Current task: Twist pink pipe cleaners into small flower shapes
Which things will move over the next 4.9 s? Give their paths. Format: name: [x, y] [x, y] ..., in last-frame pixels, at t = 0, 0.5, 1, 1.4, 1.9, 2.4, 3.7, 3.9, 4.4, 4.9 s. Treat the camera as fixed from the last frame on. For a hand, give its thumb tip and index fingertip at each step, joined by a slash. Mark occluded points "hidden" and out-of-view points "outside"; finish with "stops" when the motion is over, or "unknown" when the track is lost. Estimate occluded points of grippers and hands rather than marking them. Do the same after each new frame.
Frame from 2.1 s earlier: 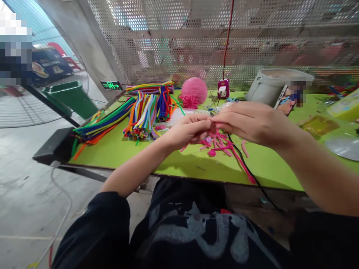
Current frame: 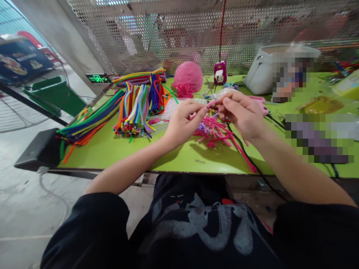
pink looped pipe cleaner: [211, 105] [212, 102] [205, 120] [205, 120] [210, 122] [210, 122] [209, 122] [210, 123] [212, 124] [214, 108]
left hand: [206, 109]/[206, 115] [209, 109]/[211, 98] [207, 123]/[200, 126] [205, 122]/[202, 126] [209, 130]/[206, 131] [214, 125]/[206, 127] [215, 126]/[201, 132] [216, 132]/[203, 136] [213, 130]/[203, 131] [219, 138]/[210, 122]
right hand: [217, 100]/[215, 107] [207, 110]/[212, 112] [203, 122]/[212, 129] [210, 124]/[206, 127] [208, 131]/[213, 134] [207, 128]/[213, 134] [209, 120]/[217, 123] [211, 119]/[217, 121] [215, 122]/[218, 125] [214, 115]/[220, 118]

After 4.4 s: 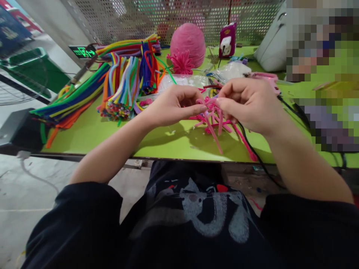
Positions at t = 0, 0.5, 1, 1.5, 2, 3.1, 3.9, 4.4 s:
pink looped pipe cleaner: [211, 105] [215, 83] [213, 94] [210, 100] [213, 101] [213, 102] [207, 93] [209, 93]
left hand: [211, 112]/[201, 113] [218, 122]/[209, 102] [209, 114]/[214, 110] [206, 109]/[205, 109] [209, 115]/[208, 112] [213, 106]/[208, 110] [215, 92]/[199, 110] [217, 91]/[197, 109]
right hand: [215, 102]/[218, 106] [214, 92]/[222, 97] [210, 95]/[222, 106] [206, 105]/[212, 110] [207, 110]/[216, 110] [205, 96]/[213, 102] [207, 94]/[215, 100] [202, 105]/[212, 100]

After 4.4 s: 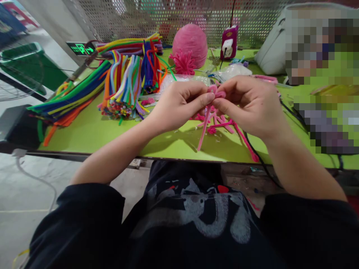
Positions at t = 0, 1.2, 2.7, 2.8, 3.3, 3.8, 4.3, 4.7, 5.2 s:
pink looped pipe cleaner: [215, 94] [205, 78] [200, 74] [200, 72] [204, 79] [207, 88] [209, 80] [209, 74] [209, 89]
left hand: [224, 92]/[202, 110] [215, 76]/[194, 99] [203, 72]/[195, 95] [202, 67]/[193, 90] [210, 81]/[198, 98] [218, 87]/[193, 107] [218, 75]/[200, 99] [216, 76]/[205, 94] [208, 100]/[215, 76]
right hand: [208, 105]/[217, 101] [211, 84]/[210, 89] [212, 90]/[211, 82] [220, 79]/[219, 70] [199, 77]/[211, 87] [209, 89]/[215, 98] [216, 82]/[208, 92] [206, 87]/[210, 89] [204, 95]/[212, 106]

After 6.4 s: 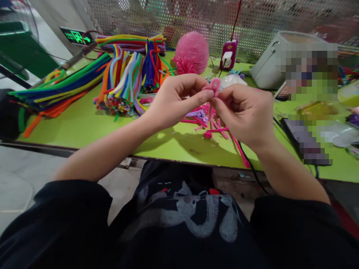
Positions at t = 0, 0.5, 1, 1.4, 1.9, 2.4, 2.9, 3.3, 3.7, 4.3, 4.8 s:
pink looped pipe cleaner: [214, 88] [213, 97] [213, 100] [208, 91] [219, 92] [214, 97] [212, 95] [213, 95] [211, 90] [212, 91] [209, 93]
left hand: [224, 93]/[208, 97] [213, 101]/[208, 105] [211, 104]/[204, 108] [212, 108]/[211, 88] [211, 110]/[211, 116] [216, 111]/[201, 107] [215, 104]/[201, 102] [214, 100]/[209, 92] [213, 97]/[206, 98] [214, 96]/[207, 103] [214, 97]/[204, 105]
right hand: [212, 98]/[214, 109] [214, 103]/[209, 104] [215, 99]/[219, 105] [209, 94]/[221, 102] [211, 94]/[228, 107] [214, 103]/[223, 108] [213, 95]/[223, 100] [213, 85]/[222, 103] [216, 86]/[220, 93] [210, 90]/[217, 96] [203, 97]/[217, 102]

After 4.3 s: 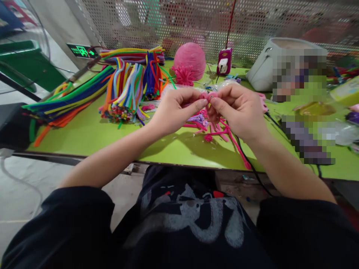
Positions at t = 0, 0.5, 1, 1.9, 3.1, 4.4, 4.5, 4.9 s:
pink looped pipe cleaner: [209, 97] [206, 98] [207, 108] [207, 101] [208, 120] [207, 109] [207, 113] [209, 106]
left hand: [211, 102]/[206, 108] [212, 103]/[202, 110] [212, 112]/[201, 113] [211, 104]/[198, 108] [213, 127]/[200, 133] [211, 117]/[200, 121] [211, 122]/[200, 125] [213, 109]/[197, 114]
right hand: [206, 97]/[214, 101] [201, 103]/[214, 106] [206, 112]/[214, 113] [203, 102]/[218, 105] [209, 133]/[230, 133] [210, 118]/[214, 119] [211, 124]/[219, 129] [216, 113]/[213, 106]

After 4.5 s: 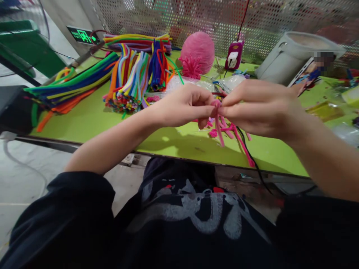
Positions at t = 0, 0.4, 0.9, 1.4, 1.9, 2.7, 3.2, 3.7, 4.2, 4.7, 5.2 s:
pink looped pipe cleaner: [217, 107] [220, 100] [216, 112] [220, 92] [219, 103] [219, 103] [215, 123] [219, 125] [218, 128] [225, 124] [232, 123]
left hand: [220, 117]/[209, 120] [224, 104]/[207, 108] [218, 120]/[209, 122] [224, 96]/[210, 103] [225, 91]/[213, 110] [221, 102]/[211, 105] [216, 118]/[210, 115] [227, 112]/[214, 116] [226, 127]/[213, 123] [227, 122]/[220, 120] [239, 118]/[225, 119]
right hand: [221, 118]/[229, 124] [226, 108]/[223, 101] unknown

